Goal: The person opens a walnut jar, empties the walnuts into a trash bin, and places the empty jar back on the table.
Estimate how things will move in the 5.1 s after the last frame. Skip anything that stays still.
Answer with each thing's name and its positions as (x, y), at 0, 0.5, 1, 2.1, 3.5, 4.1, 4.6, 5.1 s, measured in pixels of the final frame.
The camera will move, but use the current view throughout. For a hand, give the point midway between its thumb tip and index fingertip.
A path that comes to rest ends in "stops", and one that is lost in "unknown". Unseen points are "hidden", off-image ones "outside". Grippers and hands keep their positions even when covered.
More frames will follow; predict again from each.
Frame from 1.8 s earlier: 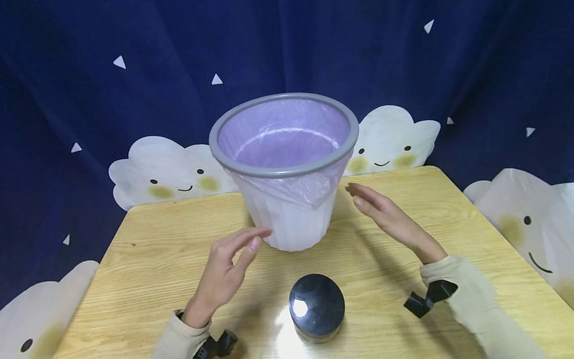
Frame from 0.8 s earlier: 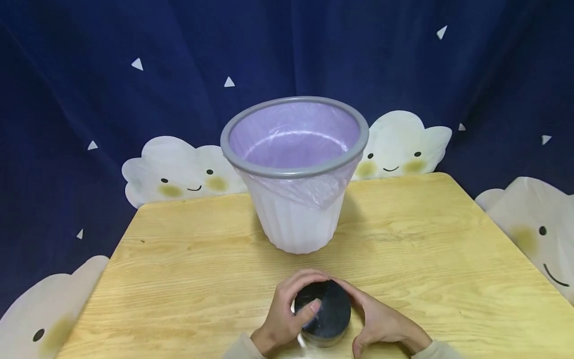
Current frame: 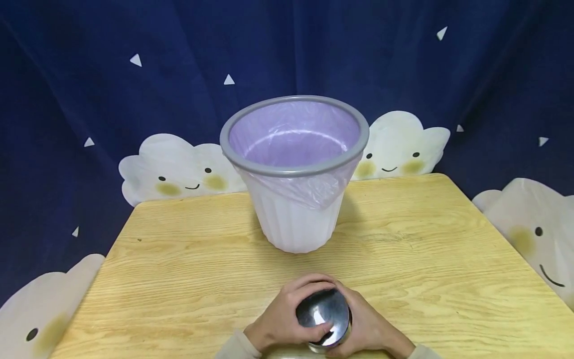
walnut jar with black lid and pink label: (324, 318) (326, 310) (325, 307) (316, 304) (313, 300) stops
left hand: (337, 305) (338, 314) (336, 311) (324, 309) (318, 302) stops
right hand: (323, 314) (326, 306) (325, 302) (318, 302) (311, 298) (308, 299) (311, 298) (314, 297)

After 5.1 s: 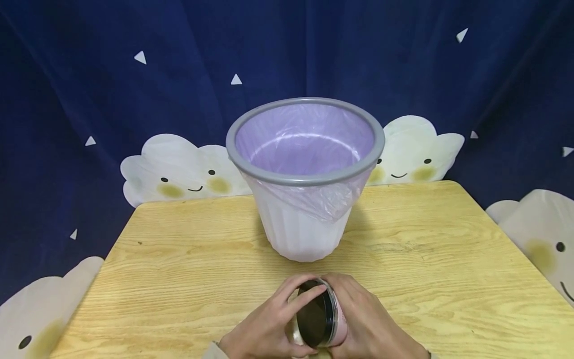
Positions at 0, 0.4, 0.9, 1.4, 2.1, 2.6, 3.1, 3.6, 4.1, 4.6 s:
left hand: (323, 317) (323, 317) (331, 327) (331, 329) (331, 326) stops

